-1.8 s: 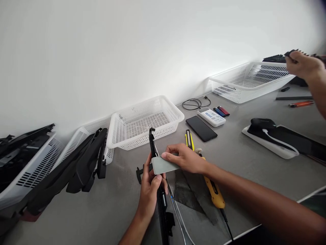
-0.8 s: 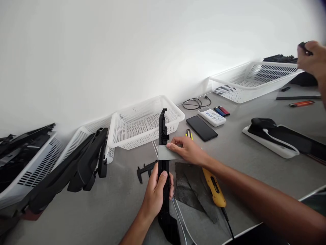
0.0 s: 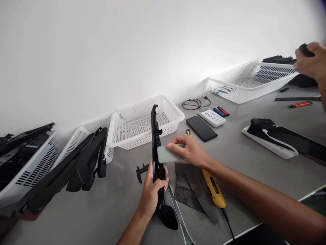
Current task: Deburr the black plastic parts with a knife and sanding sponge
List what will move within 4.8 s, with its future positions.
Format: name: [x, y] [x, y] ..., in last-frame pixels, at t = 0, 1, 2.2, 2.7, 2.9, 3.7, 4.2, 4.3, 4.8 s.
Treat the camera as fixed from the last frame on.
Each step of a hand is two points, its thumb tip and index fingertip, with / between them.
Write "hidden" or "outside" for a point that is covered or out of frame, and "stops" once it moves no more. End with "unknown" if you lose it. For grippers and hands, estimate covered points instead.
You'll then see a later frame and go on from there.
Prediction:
long black plastic part: [158, 167] [167, 156] [150, 144] [155, 140] [153, 139] [147, 142] [149, 140] stops
gray sanding sponge: [170, 154] [173, 146] [164, 163] [169, 158] [167, 160] [170, 163] [167, 164] [169, 158] [169, 165]
left hand: [166, 179]/[165, 164] [169, 175]/[164, 155] [165, 171]/[162, 158] [171, 176]/[166, 161] [170, 174]/[164, 159] [161, 174]/[156, 157] [163, 174]/[154, 153] [166, 176]/[152, 152] [169, 175]/[150, 152]
right hand: [166, 144]/[172, 151] [169, 138]/[176, 145] [162, 151]/[169, 156] [163, 150]/[170, 156] [163, 152]/[171, 157] [164, 156]/[172, 159] [164, 151]/[171, 157] [163, 151]/[171, 157] [164, 155]/[171, 159]

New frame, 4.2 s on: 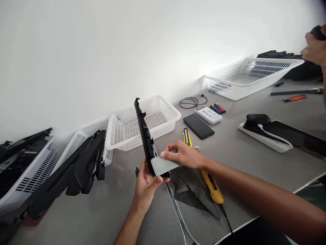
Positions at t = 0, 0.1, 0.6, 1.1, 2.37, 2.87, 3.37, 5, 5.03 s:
long black plastic part: [146, 141] [147, 140] [146, 139] [149, 138] [145, 140] [143, 140] [153, 151] [152, 147] [152, 147]
gray sanding sponge: [164, 164] [166, 159] [166, 165] [165, 159] [170, 173] stops
yellow rotary tool: [211, 182] [211, 182] [211, 182] [211, 182] [211, 182] [199, 170] [203, 163] [170, 153] [169, 153]
left hand: [161, 175]/[152, 153] [164, 176]/[150, 153] [168, 175]/[149, 153] [167, 174]/[151, 154] [155, 168]/[154, 164] [153, 168]/[153, 164] [130, 173]/[144, 186] [165, 179]/[162, 169] [164, 179]/[161, 169]
right hand: [161, 151]/[169, 157] [161, 152]/[169, 157] [161, 155]/[169, 159] [162, 148]/[170, 153] [216, 188]/[211, 190] [271, 59]/[273, 59] outside/[308, 47] [174, 159]/[170, 155] [174, 159]/[170, 155]

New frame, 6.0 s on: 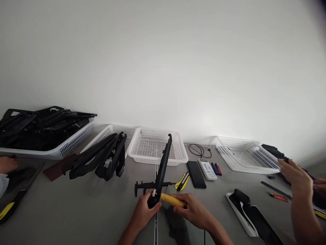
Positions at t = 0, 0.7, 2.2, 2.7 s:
long black plastic part: [161, 171] [166, 175] stops

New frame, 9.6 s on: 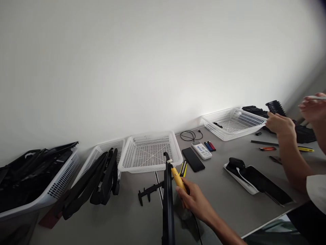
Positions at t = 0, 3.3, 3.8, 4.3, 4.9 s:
long black plastic part: hidden hidden hidden [143, 203] [135, 204]
yellow rotary tool: [179, 182] hidden [192, 203] stops
black digital caliper: [151, 190] [148, 181] [154, 160] [159, 202] [161, 213]
right hand: [175, 185]/[176, 190] [157, 181]/[156, 180] [157, 167]/[154, 157] [164, 212]/[164, 208] [164, 221]/[172, 232]

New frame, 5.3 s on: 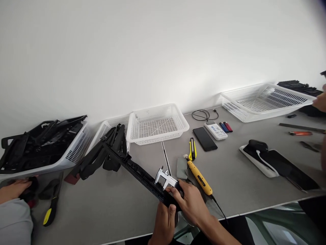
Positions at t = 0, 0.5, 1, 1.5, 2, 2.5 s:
long black plastic part: [140, 176] [144, 175] [145, 174] [161, 172] [156, 172] [152, 172]
black digital caliper: [169, 181] [169, 180] [168, 180] [169, 154] [166, 151] [161, 154]
left hand: [171, 204]/[170, 191] [171, 202]/[172, 191] [171, 200]/[171, 189] [178, 206]/[179, 198] [178, 206]/[177, 196] [183, 206]/[184, 197]
right hand: [171, 186]/[173, 193] [172, 186]/[174, 196] [172, 184]/[176, 196] [167, 159]/[172, 172] [164, 157]/[176, 173] [161, 161]/[168, 175]

